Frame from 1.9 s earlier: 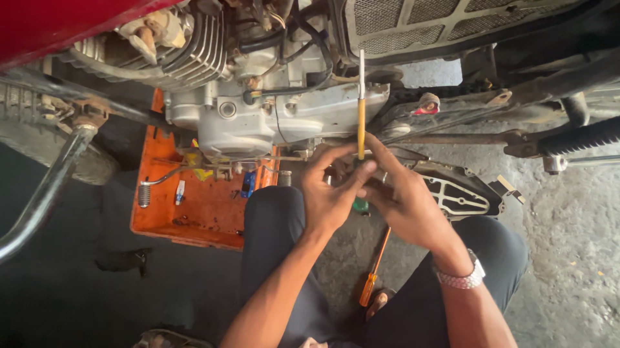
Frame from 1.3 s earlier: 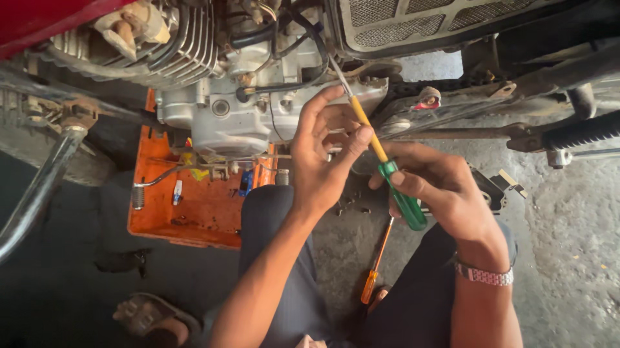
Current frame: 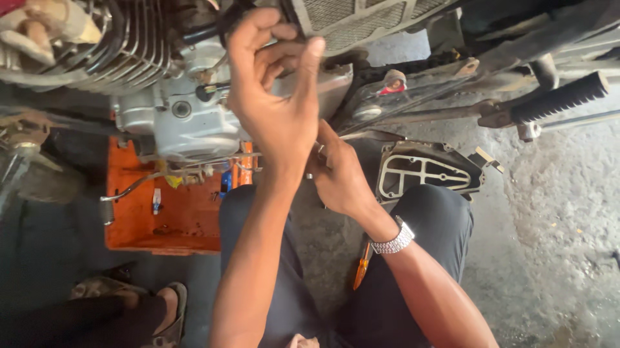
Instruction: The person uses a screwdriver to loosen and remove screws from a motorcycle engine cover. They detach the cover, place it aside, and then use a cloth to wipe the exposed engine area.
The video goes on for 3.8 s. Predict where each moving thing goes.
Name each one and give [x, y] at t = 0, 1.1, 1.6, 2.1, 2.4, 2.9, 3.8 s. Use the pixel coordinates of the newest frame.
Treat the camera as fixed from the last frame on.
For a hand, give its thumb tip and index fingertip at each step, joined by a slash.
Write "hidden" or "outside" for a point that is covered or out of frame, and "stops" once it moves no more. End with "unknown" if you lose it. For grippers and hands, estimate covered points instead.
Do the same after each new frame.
green-handled screwdriver with yellow shaft: hidden [288, 157] [332, 199] [299, 219] [306, 241] [361, 203] [343, 187]
grey framed mesh filter screen: [373, 15] [459, 85] [425, 86] [497, 191] [433, 191] [433, 214] [433, 214]
left hand: [321, 45]/[291, 29] [395, 160]/[409, 151] [348, 122]/[341, 134] [413, 195]/[419, 198] [426, 180]/[413, 168] [376, 118]/[375, 99] [360, 37]/[359, 40]
right hand: [311, 161]/[302, 121] [334, 208]/[316, 186] [334, 214]/[333, 196] [336, 255]/[321, 233] [352, 274]/[333, 249] [364, 223]/[359, 201] [337, 199]/[333, 169]

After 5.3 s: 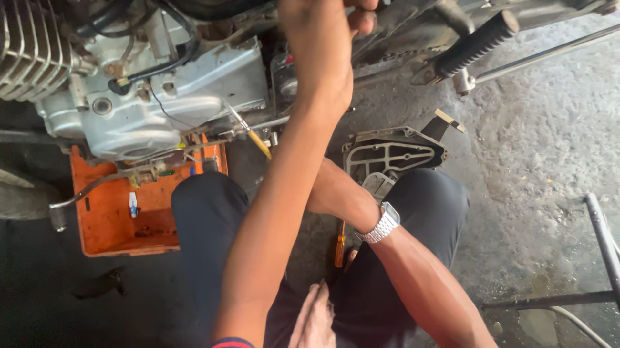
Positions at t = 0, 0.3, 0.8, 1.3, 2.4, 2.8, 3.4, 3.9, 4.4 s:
green-handled screwdriver with yellow shaft: [263, 150] [280, 174] [300, 201] [274, 231] stops
pink cloth: [315, 319] [315, 319] [315, 319] [315, 319] [263, 198] [248, 221] [290, 321] [300, 339] [285, 322]
right hand: [286, 193]/[276, 171] [295, 198]/[295, 192] [306, 215]/[310, 205] [274, 194]/[277, 185] [276, 192]/[269, 175] [271, 205]/[260, 185] [316, 60]/[318, 19] [322, 53]/[318, 27] [317, 57]/[312, 26]

